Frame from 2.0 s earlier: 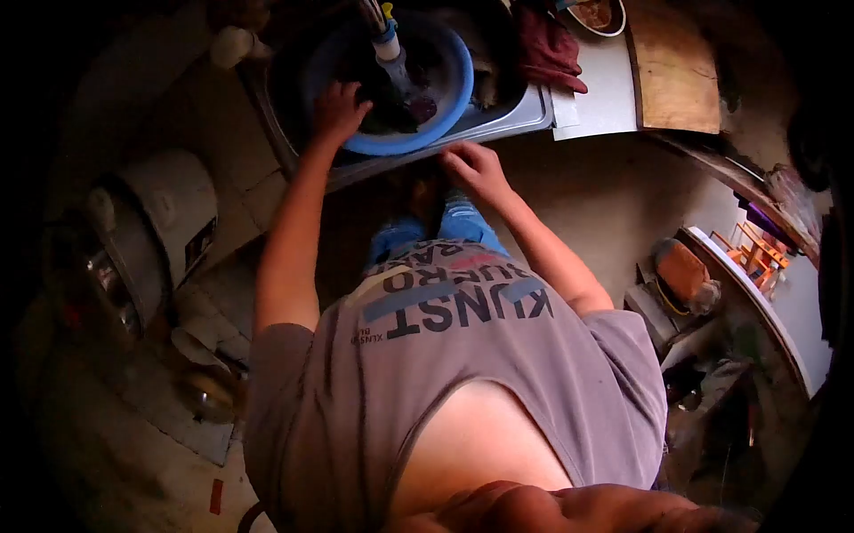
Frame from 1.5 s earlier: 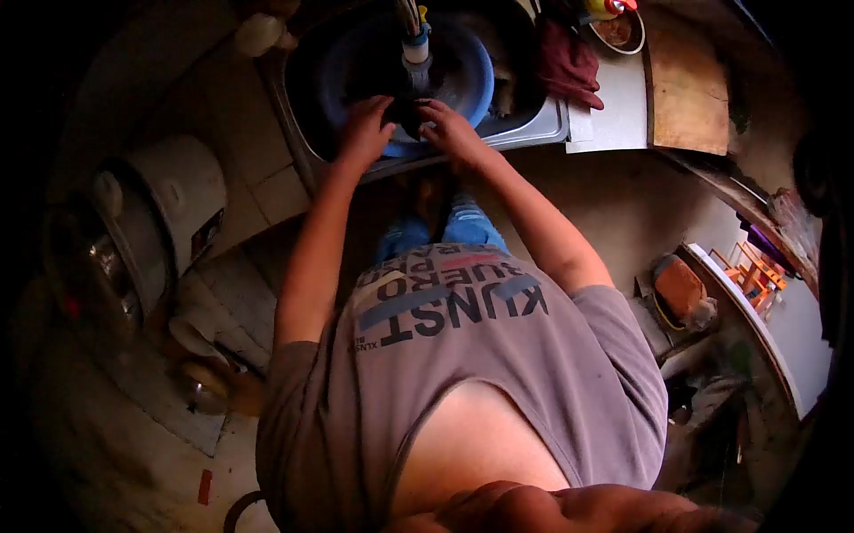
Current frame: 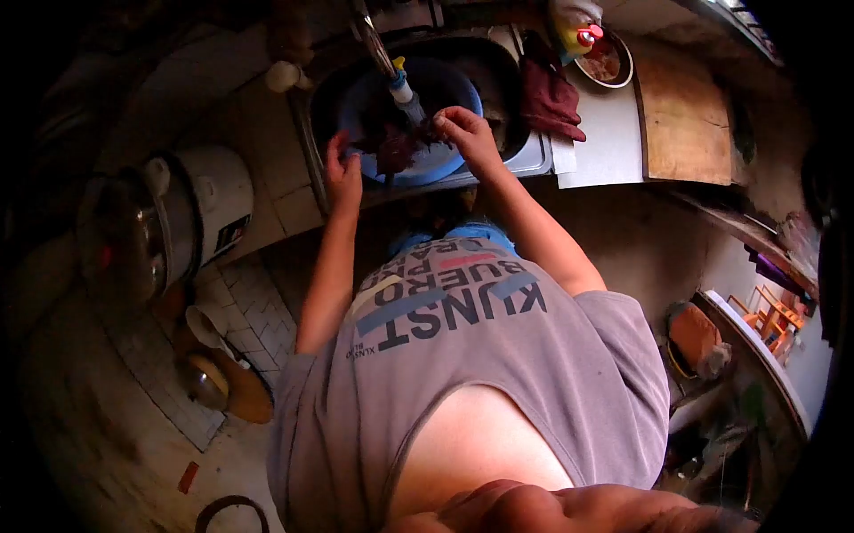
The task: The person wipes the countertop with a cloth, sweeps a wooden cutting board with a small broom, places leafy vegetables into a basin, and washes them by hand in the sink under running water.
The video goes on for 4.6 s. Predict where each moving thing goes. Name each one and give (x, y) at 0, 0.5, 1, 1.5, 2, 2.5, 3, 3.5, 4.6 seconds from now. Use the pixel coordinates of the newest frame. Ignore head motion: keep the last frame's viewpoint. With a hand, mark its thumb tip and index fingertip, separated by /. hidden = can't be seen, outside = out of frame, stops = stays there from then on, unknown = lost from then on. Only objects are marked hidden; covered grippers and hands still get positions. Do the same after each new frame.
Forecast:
bunch of purple leafy vegetables: (395, 144) (414, 152) (401, 168) (368, 181) (411, 204) (407, 197) (405, 198) (414, 191) (390, 184)
left hand: (363, 151)/(351, 133) (414, 151)/(412, 141) (392, 157)/(392, 150) (350, 138)/(361, 139) (390, 160)/(385, 147) (400, 155)/(400, 146) (402, 152)/(407, 149) (403, 160)/(410, 159) (374, 133)/(381, 138)
right hand: (437, 121)/(434, 121) (425, 139)/(425, 135) (404, 146)/(403, 144) (413, 140)/(408, 141) (410, 138)/(404, 138) (420, 134)/(414, 133) (421, 135)/(414, 135) (436, 126)/(426, 128) (447, 106)/(437, 110)

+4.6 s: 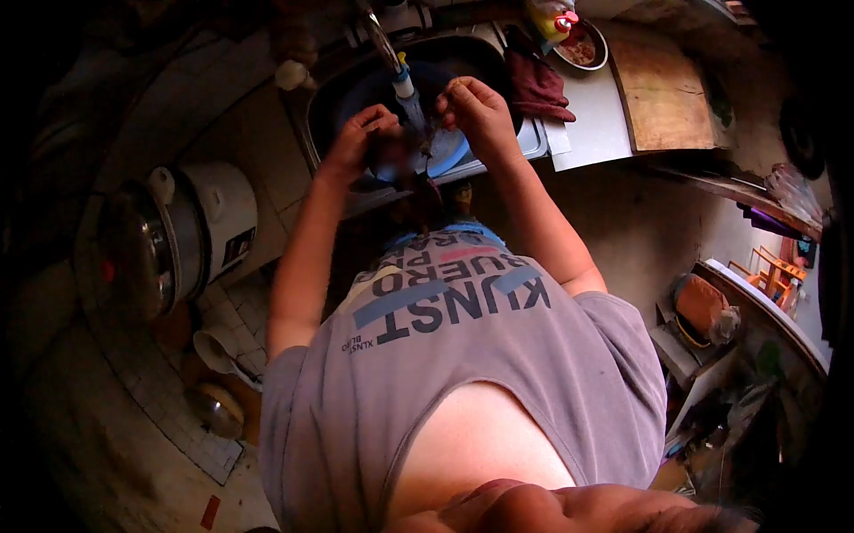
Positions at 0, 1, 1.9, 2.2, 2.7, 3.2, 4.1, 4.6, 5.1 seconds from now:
bunch of purple leafy vegetables: (407, 167) (424, 188) (433, 181) (427, 181) (433, 187) (388, 179) (400, 129) (397, 127) (406, 121)
left hand: (387, 119)/(394, 124) (423, 146)/(429, 144) (422, 146)/(429, 145) (412, 144)/(421, 143) (434, 164)/(440, 170) (371, 153)/(379, 154) (405, 148)/(401, 135) (394, 149)/(393, 142) (401, 141)/(400, 130)
right hand: (456, 87)/(447, 91) (442, 116)/(433, 115) (441, 108)/(435, 114) (446, 111)/(440, 114) (456, 127)/(451, 128) (522, 155)/(516, 158) (473, 103)/(469, 93) (427, 15)/outside (415, 98)/(418, 85)

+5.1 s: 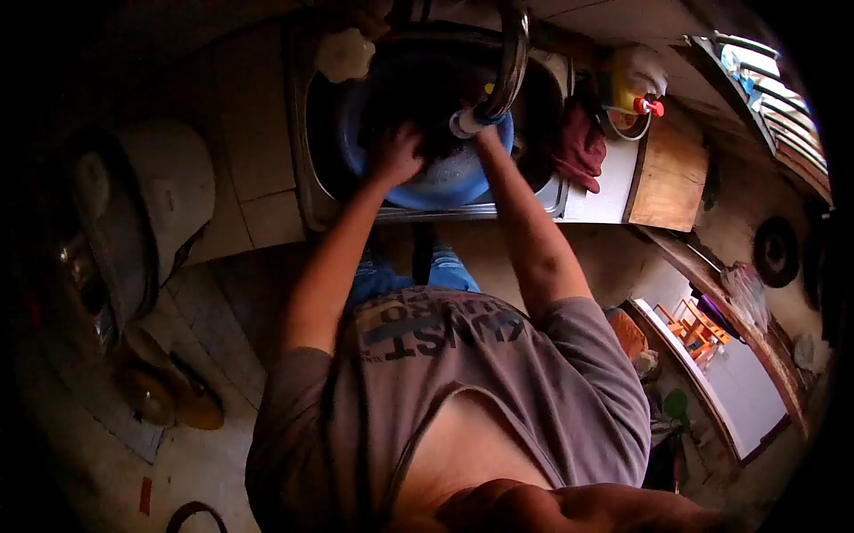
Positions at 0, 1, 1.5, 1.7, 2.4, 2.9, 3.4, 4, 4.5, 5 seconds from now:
bunch of purple leafy vegetables: (430, 131) (413, 130) (424, 142) (418, 141) (421, 144) (416, 134) (426, 144) (425, 148) (419, 135) (428, 144)
left hand: (416, 153)/(418, 138) (401, 170)/(409, 167) (400, 152)/(402, 144) (407, 170)/(408, 165) (398, 172)/(407, 171) (403, 175)/(411, 167) (403, 135)/(403, 121) (394, 168)/(401, 161) (403, 176)/(407, 171) (413, 123)/(411, 107)
right hand: (450, 107)/(458, 91) (430, 163)/(423, 139) (437, 124)/(435, 113) (417, 127)/(411, 115) (432, 164)/(421, 145) (430, 172)/(421, 154) (428, 114)/(429, 96) (444, 166)/(431, 155) (432, 182)/(418, 172) (453, 118)/(457, 105)

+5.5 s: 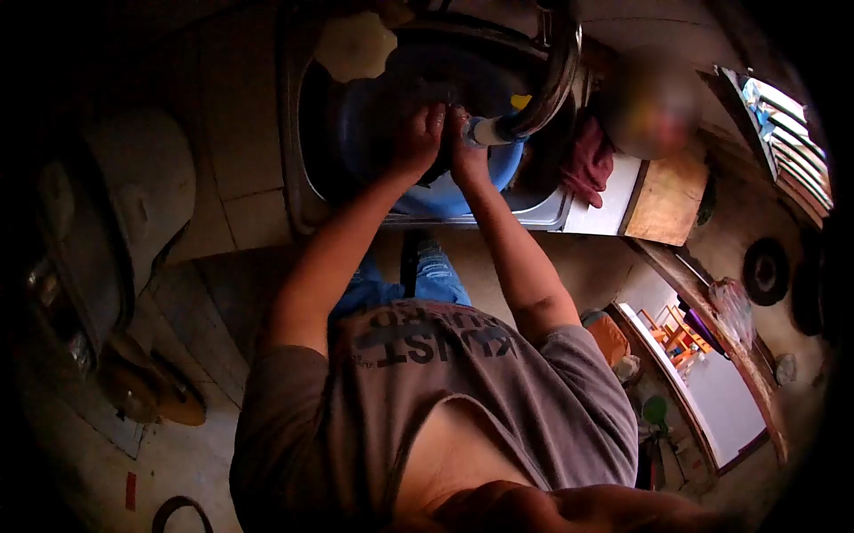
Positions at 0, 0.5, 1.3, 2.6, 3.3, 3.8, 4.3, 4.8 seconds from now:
bunch of purple leafy vegetables: (435, 147) (426, 143) (430, 134) (421, 121) (419, 136) (427, 137) stops
left hand: (441, 110)/(437, 105) (420, 122)/(406, 115) (402, 164)/(410, 148) (420, 153)/(422, 134) (400, 179)/(408, 174) (400, 173)/(411, 166) (409, 178)/(413, 167) (405, 181)/(412, 174)
right hand: (453, 114)/(444, 114) (436, 128)/(436, 123) (450, 140)/(446, 126) (422, 103)/(423, 82) (445, 164)/(441, 149) (442, 165)/(437, 157) (437, 150)/(433, 127) (446, 175)/(441, 163)

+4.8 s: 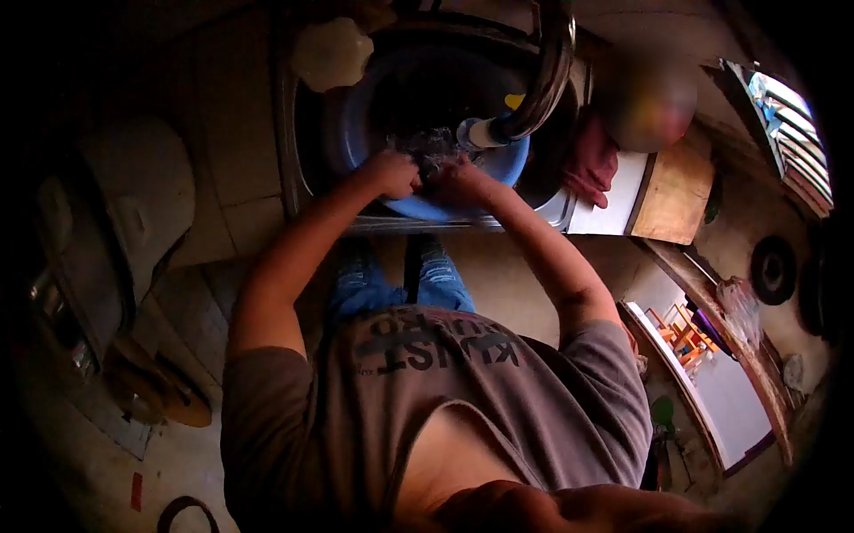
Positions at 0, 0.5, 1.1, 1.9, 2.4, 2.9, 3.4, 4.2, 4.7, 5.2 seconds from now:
bunch of purple leafy vegetables: (427, 140) (424, 140) (417, 142) (430, 143) (437, 158) (419, 153) (377, 158) (352, 169) (351, 176) (367, 165)
left hand: (404, 185)/(412, 177) (410, 149)/(409, 142) (404, 185)/(410, 177) (424, 92)/(429, 80) (430, 155)/(425, 142) (427, 130)/(410, 121) (365, 129)/(364, 116) (357, 138)/(354, 124) (344, 140)/(345, 130) (347, 143)/(348, 132)
right hand: (447, 177)/(442, 165) (445, 127)/(446, 115) (443, 171)/(435, 155) (439, 90)/(440, 73) (441, 153)/(439, 137) (451, 146)/(434, 136) (452, 110)/(455, 101) (528, 112)/(527, 94) (513, 132)/(523, 123) (518, 123)/(527, 108)

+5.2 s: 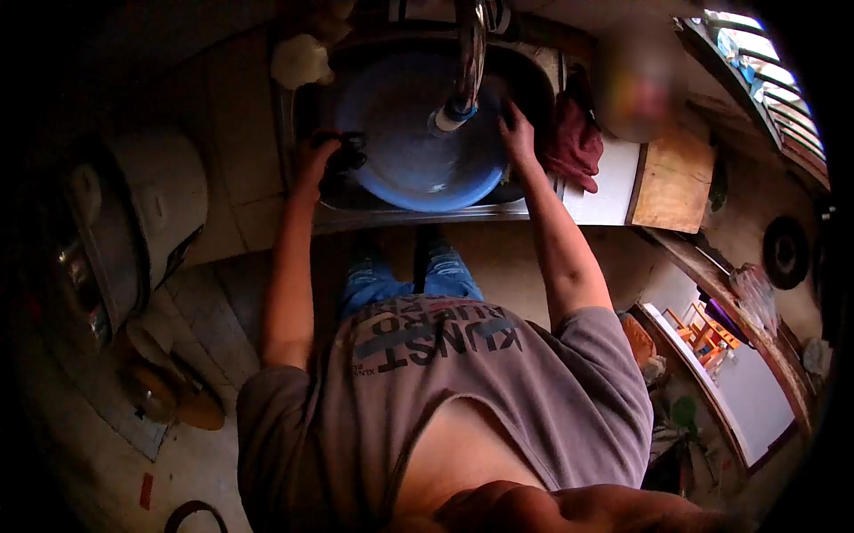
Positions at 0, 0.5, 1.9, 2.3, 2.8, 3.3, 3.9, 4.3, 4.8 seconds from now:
blue plastic basin: (420, 131) (442, 153) (407, 117) (407, 121) (408, 123) (401, 135) stops
bunch of purple leafy vegetables: (343, 151) (331, 148) (400, 139) (382, 152) (382, 152) (382, 152) (390, 165) (388, 155) (387, 153)
metal faucet handle: hidden hidden outside (519, 0) (525, 1) hidden hidden hidden hidden
left hand: (338, 143)/(340, 135) (311, 111)/(348, 97) (410, 168)/(402, 147) (424, 199)/(422, 187) (420, 199)/(418, 188) (390, 201)/(389, 198) (387, 156)/(389, 138) (369, 140)/(370, 118) (377, 154)/(375, 126)
right hand: (498, 117)/(505, 101) (485, 154)/(476, 148) (487, 37)/(490, 18) (525, 13)/(524, 7) (487, 121)/(507, 93) (471, 140)/(491, 119) (430, 184)/(422, 172) (430, 164)/(427, 153) (410, 168)/(425, 139)

